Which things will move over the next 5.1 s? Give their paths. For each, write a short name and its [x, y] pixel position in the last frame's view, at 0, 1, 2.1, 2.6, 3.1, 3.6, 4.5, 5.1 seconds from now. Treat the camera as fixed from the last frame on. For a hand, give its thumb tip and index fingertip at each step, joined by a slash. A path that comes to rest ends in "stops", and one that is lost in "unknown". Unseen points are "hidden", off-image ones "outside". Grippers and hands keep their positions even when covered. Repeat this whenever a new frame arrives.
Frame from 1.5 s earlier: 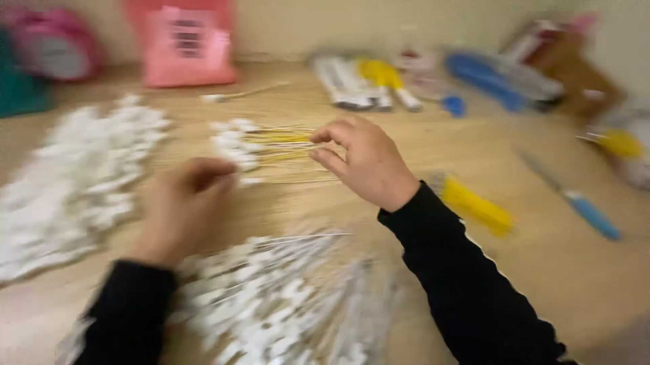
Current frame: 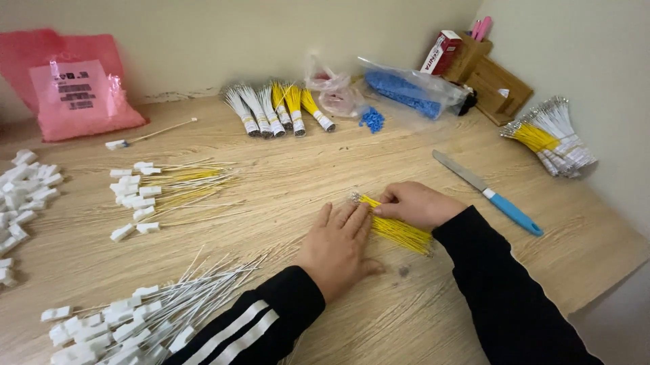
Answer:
small bunch of yellow wires: [374, 204] [396, 184] [154, 193] [128, 225] [129, 220] [139, 201] [152, 197] [157, 203]
white connector with wire: hidden hidden hidden [136, 292] [83, 256] [120, 232] [131, 231] [117, 227]
left hand: [384, 273]/[371, 218] [410, 274]/[387, 211] [36, 151]/[112, 149] [127, 295]/[134, 278] [87, 268]/[103, 246] [112, 227]/[125, 219] [102, 221]/[122, 213] [90, 213]/[125, 220]
right hand: [373, 212]/[384, 212] [396, 193]/[400, 205] [147, 193]/[176, 217] [116, 241]/[132, 242] [100, 243]/[124, 249] [117, 223]/[127, 226] [148, 215]/[148, 219] [153, 218]/[160, 217]

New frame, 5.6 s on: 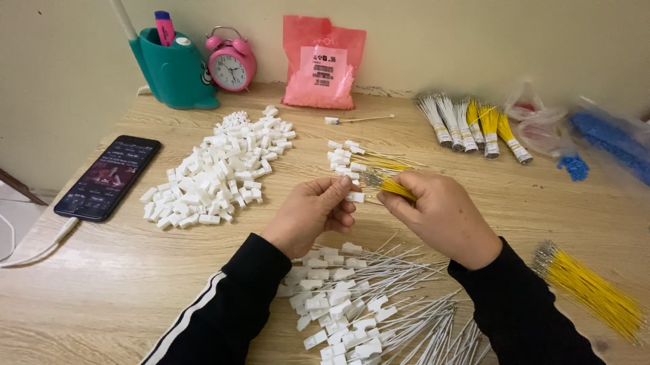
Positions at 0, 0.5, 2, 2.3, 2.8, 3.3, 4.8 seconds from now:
small bunch of yellow wires: [394, 187] [386, 189] [378, 188] [439, 149] [425, 148] [397, 170] [401, 184]
white connector with wire: [354, 197] [352, 194] [353, 189] [349, 180] hidden hidden hidden
white connector with wire: hidden hidden hidden hidden [360, 249] [350, 228] [352, 186]
left hand: [349, 176]/[357, 192] [342, 172]/[354, 189] [347, 173]/[352, 185] [347, 165]/[346, 173] [361, 255]/[357, 241] [364, 240]/[358, 226] [346, 180]/[356, 173]
right hand: [388, 199]/[388, 198] [380, 198]/[378, 192] [370, 196]/[373, 190] [420, 147]/[415, 159] [420, 146]/[415, 170] [394, 172]/[394, 192] [389, 193]/[394, 202]

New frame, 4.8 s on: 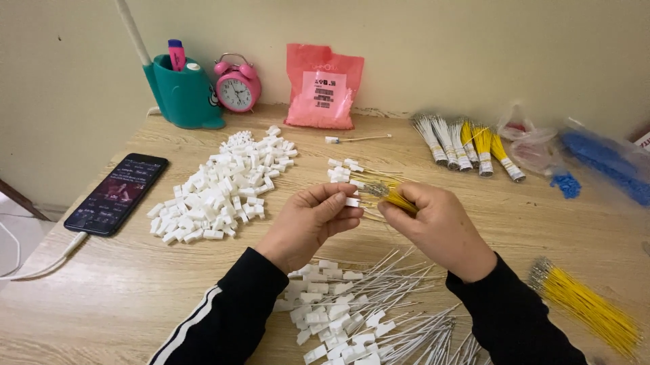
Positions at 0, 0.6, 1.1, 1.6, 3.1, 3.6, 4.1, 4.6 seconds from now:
small bunch of yellow wires: [398, 200] [400, 202] [397, 204] [392, 206] [388, 205] [411, 207] [463, 158] [407, 186]
left hand: [345, 196]/[355, 189] [341, 195]/[352, 187] [348, 199]/[355, 189] [353, 202]/[357, 194] [354, 202]/[358, 199] [343, 189]/[344, 185] [325, 193]/[328, 186] [292, 249]/[297, 240]
right hand: [386, 209]/[392, 217] [387, 212]/[389, 218] [387, 210]/[388, 219] [382, 216]/[384, 218] [375, 212]/[377, 212] [403, 216]/[401, 232] [447, 159]/[464, 181] [396, 187]/[403, 204]

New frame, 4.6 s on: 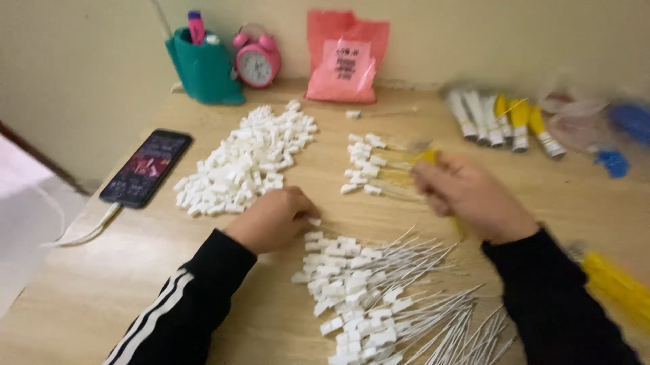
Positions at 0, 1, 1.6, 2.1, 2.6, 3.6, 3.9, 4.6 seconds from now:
small bunch of yellow wires: [431, 160] [411, 178] [413, 178] [421, 171] [425, 170] [427, 173] [427, 174] [418, 179]
white connector with wire: [314, 221] [385, 187] [388, 186] [385, 186] [378, 179] [381, 181] stops
left hand: [311, 224]/[316, 215] [386, 179]/[387, 177] [387, 176]/[388, 175] [381, 178]/[386, 175] [370, 174]/[377, 163] [373, 177]/[381, 165] [377, 183]/[382, 164] [384, 189]/[385, 170]
right hand: [419, 162]/[425, 180] [400, 187]/[400, 194] [398, 187]/[404, 199] [402, 180]/[408, 188] [407, 181]/[416, 192] [412, 184]/[418, 191] [413, 186]/[418, 192] [406, 188]/[412, 194]

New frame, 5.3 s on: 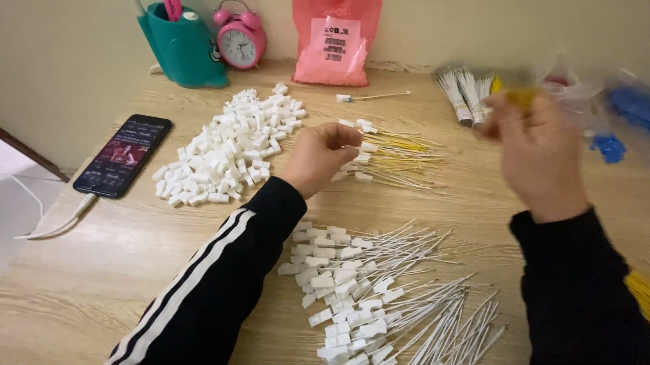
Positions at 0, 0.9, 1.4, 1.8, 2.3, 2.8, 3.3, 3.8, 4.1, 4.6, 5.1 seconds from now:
small bunch of yellow wires: [521, 100] [435, 132] [416, 146] [422, 147] [414, 158] [426, 151] [422, 157] [420, 161] [416, 163] [410, 165] [407, 163]
white connector with wire: hidden [309, 230] [342, 149] [354, 154] [368, 157] [367, 165] [368, 166] [370, 166] [369, 166] [373, 169] [370, 164]
left hand: [356, 152]/[360, 144] [306, 239]/[308, 225] [334, 158]/[344, 140] [349, 155]/[356, 146] [371, 161]/[370, 158] [361, 161]/[369, 157] [361, 162]/[369, 156] [362, 160]/[368, 155] [363, 161]/[369, 154] [366, 165]/[369, 157] [363, 160]/[366, 149]
right hand: [496, 99]/[487, 105] [424, 138]/[434, 164] [402, 146]/[416, 188] [411, 150]/[425, 184] [386, 170]/[390, 176] [408, 168]/[409, 172] [408, 168]/[407, 173] [407, 171]/[404, 169] [401, 177]/[402, 167] [398, 173]/[397, 171] [391, 173]/[390, 172]

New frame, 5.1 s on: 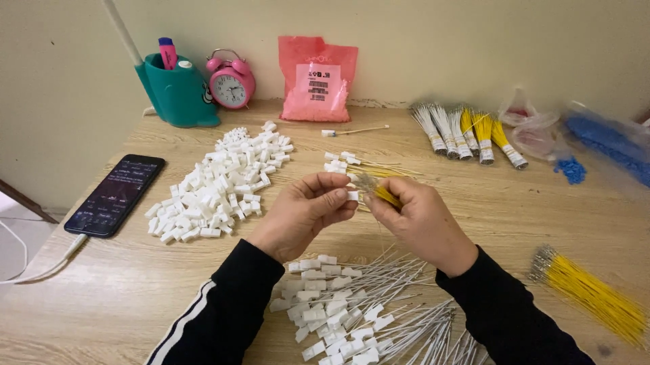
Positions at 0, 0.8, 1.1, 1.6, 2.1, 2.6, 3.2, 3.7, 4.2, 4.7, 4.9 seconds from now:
small bunch of yellow wires: [385, 194] [382, 188] [383, 191] [508, 128] [427, 155] [407, 176] [382, 195] [381, 192] [390, 191] [395, 195] [394, 196]
white connector with wire: [352, 196] [356, 199] [358, 198] [352, 175] hidden hidden hidden hidden hidden hidden hidden
white connector with wire: hidden hidden hidden hidden [326, 259] [340, 242] [355, 205] stops
left hand: [346, 192]/[348, 182] [349, 197]/[351, 187] [348, 196]/[351, 187] [350, 173]/[348, 166] [332, 242]/[336, 231] [340, 248]/[342, 237] [354, 195]/[357, 191] [354, 198]/[356, 201] [350, 198]/[354, 196] [347, 201]/[355, 189] [348, 199]/[354, 188]
right hand: [372, 204]/[371, 202] [374, 196]/[370, 200] [374, 195]/[370, 199] [487, 123]/[477, 138] [415, 163]/[405, 178] [390, 175]/[401, 203] [371, 201]/[383, 225] [370, 196]/[375, 216] [378, 204]/[377, 203] [381, 208]/[383, 201] [381, 211]/[383, 199]

